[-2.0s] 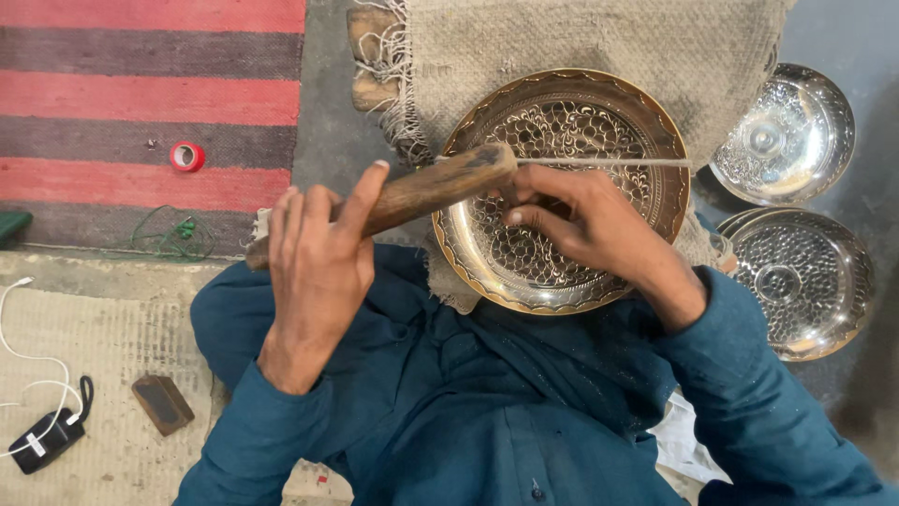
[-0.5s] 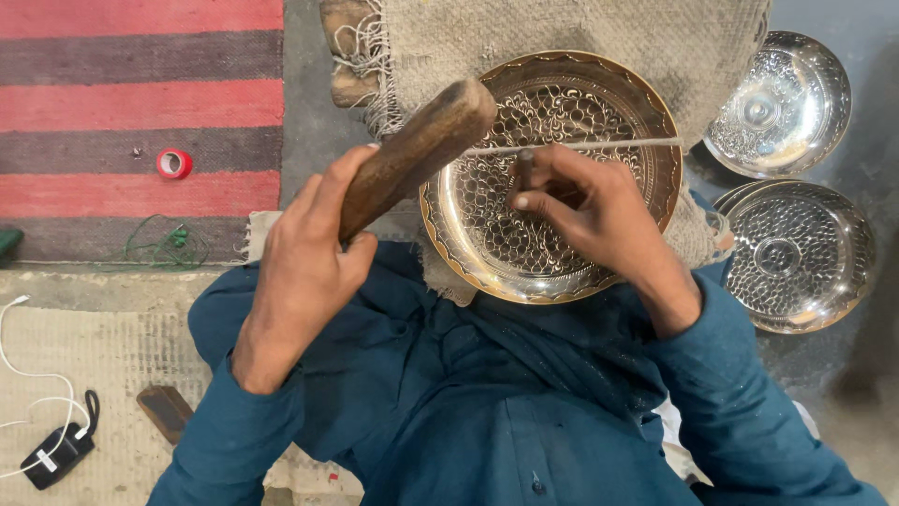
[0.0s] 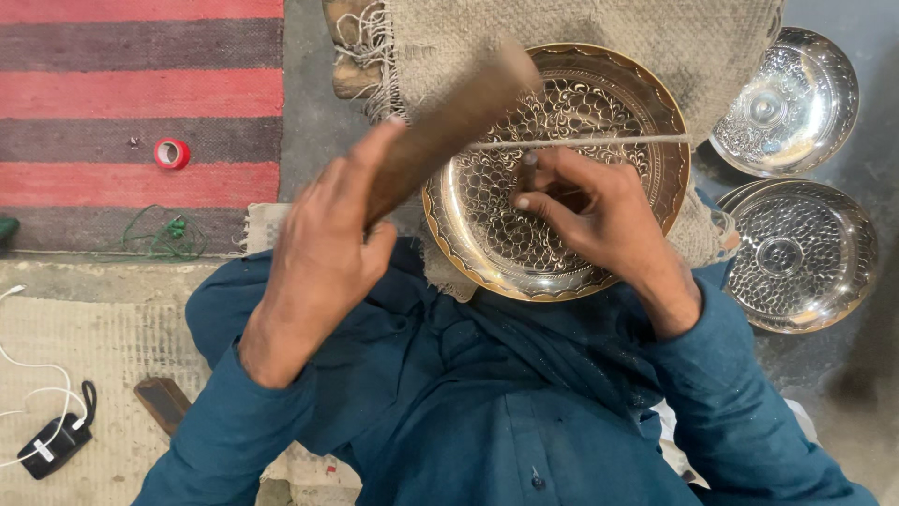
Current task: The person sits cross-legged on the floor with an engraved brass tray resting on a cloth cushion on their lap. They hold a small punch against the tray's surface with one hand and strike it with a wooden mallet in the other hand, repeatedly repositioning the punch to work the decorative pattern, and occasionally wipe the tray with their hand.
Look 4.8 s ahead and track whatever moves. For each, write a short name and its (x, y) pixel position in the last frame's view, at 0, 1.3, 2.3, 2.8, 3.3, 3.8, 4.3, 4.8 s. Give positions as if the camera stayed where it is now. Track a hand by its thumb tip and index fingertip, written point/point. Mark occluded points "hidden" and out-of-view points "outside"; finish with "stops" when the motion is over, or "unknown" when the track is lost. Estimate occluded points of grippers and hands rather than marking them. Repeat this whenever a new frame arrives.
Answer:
wooden mallet stick: (426, 145) (404, 169) (429, 159) (396, 173) (429, 151) (435, 145) (402, 175) (419, 142)
left hand: (385, 219)/(389, 114) (368, 206)/(389, 124) (389, 224)/(401, 125) (362, 181)/(409, 123) (379, 218)/(392, 128) (383, 213)/(394, 122) (368, 190)/(404, 129) (386, 212)/(381, 127)

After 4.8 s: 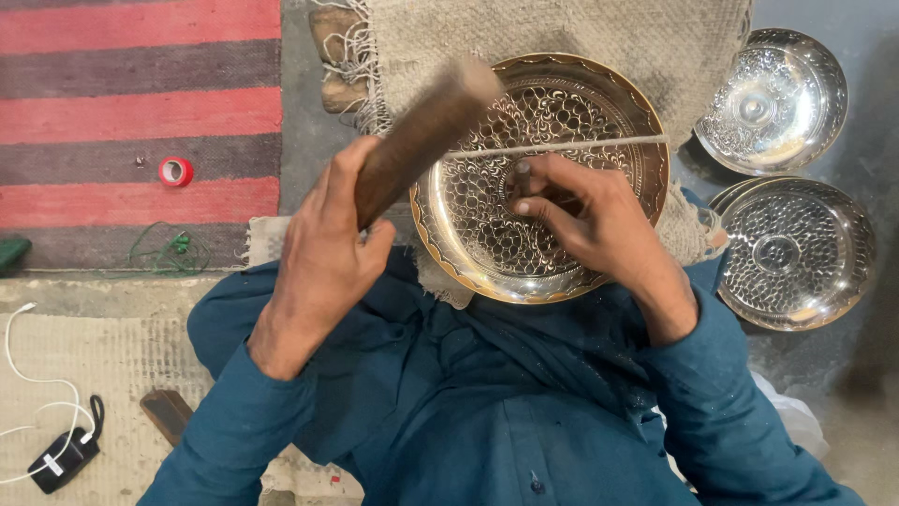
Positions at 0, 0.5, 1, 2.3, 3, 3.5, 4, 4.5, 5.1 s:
wooden mallet stick: (410, 152) (387, 187) (370, 229) (367, 314) (396, 265) (382, 258) (392, 249) (401, 249) (395, 252)
small metal punch with red tape: (520, 183) (521, 186) (605, 158) (490, 196) (474, 204) stops
left hand: (380, 220)/(372, 139) (356, 202)/(388, 143) (363, 285)/(356, 228) (411, 345)/(385, 319) (419, 305)/(378, 261) (405, 293)/(351, 244) (390, 294)/(361, 236) (404, 295)/(376, 234) (394, 297)/(373, 233)
right hand: (519, 208)/(524, 184) (521, 208)/(530, 192) (598, 167)/(597, 141) (508, 215)/(488, 193) (491, 227)/(465, 214) (492, 225)/(466, 206) (490, 220)/(464, 210) (492, 223)/(460, 209) (494, 223)/(469, 212)

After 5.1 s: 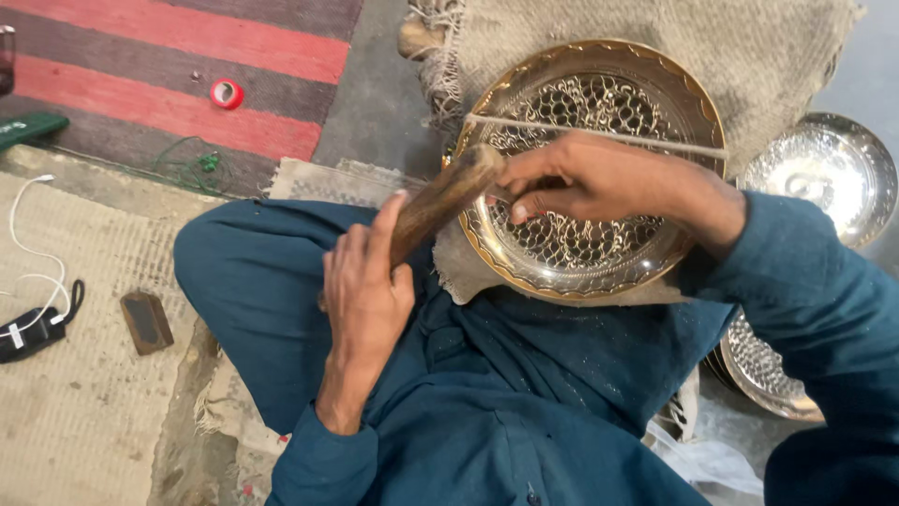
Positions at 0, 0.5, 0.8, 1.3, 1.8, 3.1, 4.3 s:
wooden mallet stick: (413, 225) (391, 212) (424, 219) (389, 200) (423, 196) (428, 191) (422, 170)
small metal punch with red tape: (504, 195) (510, 195) (511, 195) (527, 182) (529, 189) (529, 188) (524, 193)
left hand: (398, 269)/(398, 199) (408, 265)/(384, 200) (401, 263)/(404, 191) (399, 255)/(378, 179) (397, 248)/(399, 168) (396, 225)/(415, 154) (397, 225)/(401, 145)
right hand: (519, 221)/(497, 204) (522, 220)/(502, 197) (524, 220)/(504, 198) (535, 218)/(518, 185) (531, 220)/(528, 191) (536, 217)/(533, 203) (530, 217)/(521, 200)

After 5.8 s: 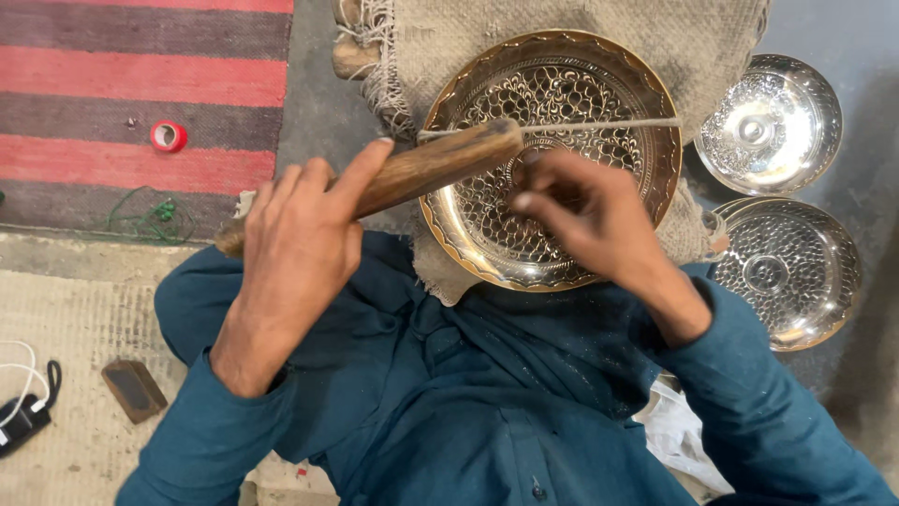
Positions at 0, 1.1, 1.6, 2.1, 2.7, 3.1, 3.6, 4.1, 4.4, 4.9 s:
wooden mallet stick: (377, 186) (388, 153) (388, 190) (402, 157) (391, 160) (386, 152) (385, 155) (432, 119) (443, 80) (437, 161)
small metal punch with red tape: (524, 176) (515, 190) (518, 195) (510, 192) (509, 193) (508, 193) (529, 191) (536, 201) (541, 200) (538, 193)
left hand: (343, 215)/(381, 138) (368, 235)/(360, 141) (348, 217)/(386, 146) (365, 221)/(372, 135) (367, 221)/(362, 133) (359, 214)/(355, 123) (353, 219)/(357, 135) (365, 197)/(394, 91) (389, 157)/(420, 43) (368, 213)/(405, 130)
right hand: (521, 206)/(524, 193) (512, 221)/(513, 192) (512, 223)/(512, 195) (512, 222)/(511, 191) (510, 223)/(509, 192) (513, 221)/(507, 190) (523, 221)/(519, 189) stops

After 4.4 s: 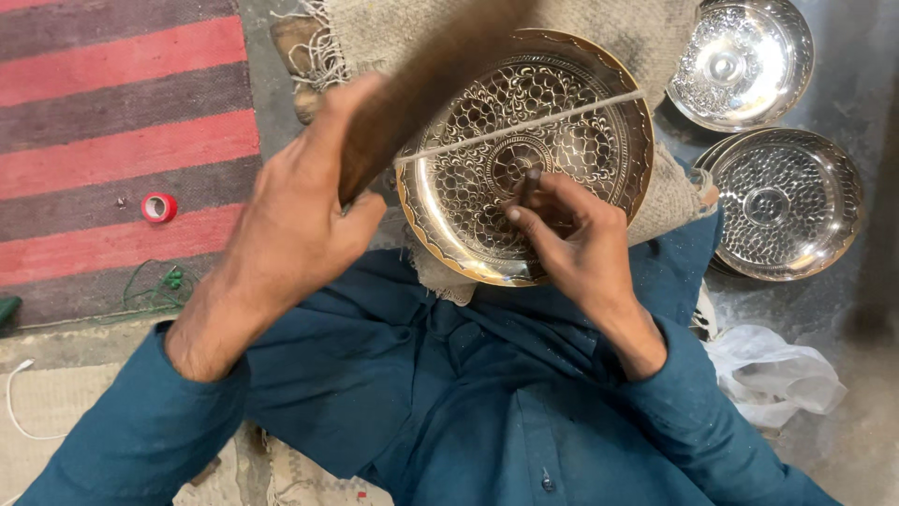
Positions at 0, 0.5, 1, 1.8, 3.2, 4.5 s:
wooden mallet stick: (405, 105) (417, 180) (387, 191) (400, 164) (386, 165) (441, 121)
small metal punch with red tape: (528, 188) (523, 183) (509, 192) (506, 194) (499, 196) (522, 199)
left hand: (371, 189)/(374, 78) (364, 244)/(379, 158) (348, 256)/(355, 172) (356, 240)/(361, 155) (340, 227)/(355, 144) (371, 201)/(406, 83)
right hand: (514, 216)/(519, 187) (515, 213)/(511, 172) (503, 220)/(503, 188) (504, 220)/(503, 185) (500, 223)/(497, 188) (510, 222)/(511, 195)

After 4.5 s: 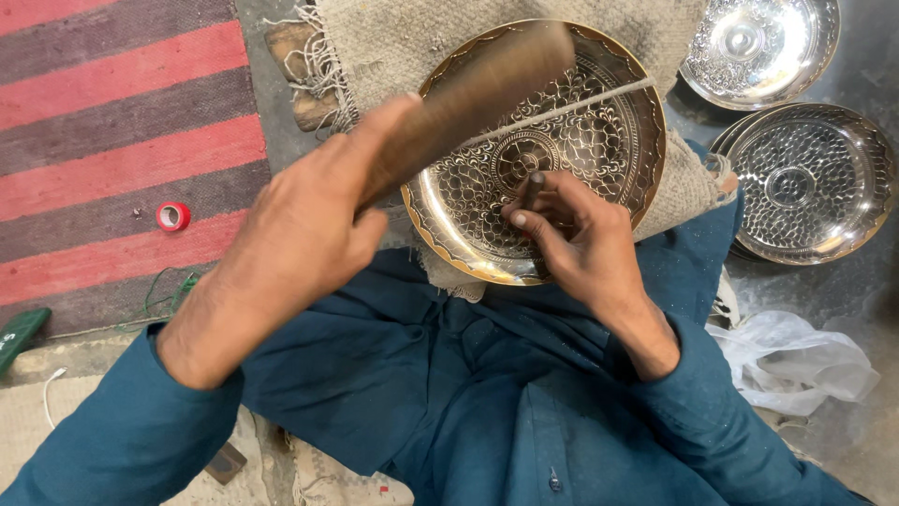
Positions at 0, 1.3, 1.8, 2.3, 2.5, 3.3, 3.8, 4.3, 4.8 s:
wooden mallet stick: (442, 124) (425, 423) (441, 413) (464, 398) (464, 398) (406, 366) (417, 262) (404, 233) (381, 241)
small metal punch with red tape: (531, 193) (739, 94) (672, 54) (690, 66) (747, 18) (504, 150) (496, 154) (493, 164) (496, 155)
left hand: (378, 204)/(406, 83) (418, 467)/(412, 420) (497, 267)/(476, 273) (429, 195)/(417, 187) (422, 222)/(411, 205) (424, 404)/(398, 380) (438, 312)/(396, 256) (402, 283)/(363, 214) (401, 287)/(346, 217)
right hand: (520, 217)/(520, 189) (720, 103)/(725, 89) (648, 84)/(650, 41) (674, 93)/(675, 55) (724, 52)/(726, 30) (519, 175)/(506, 159) (513, 182)/(492, 162) (514, 189)/(496, 177) (511, 181)/(497, 160)

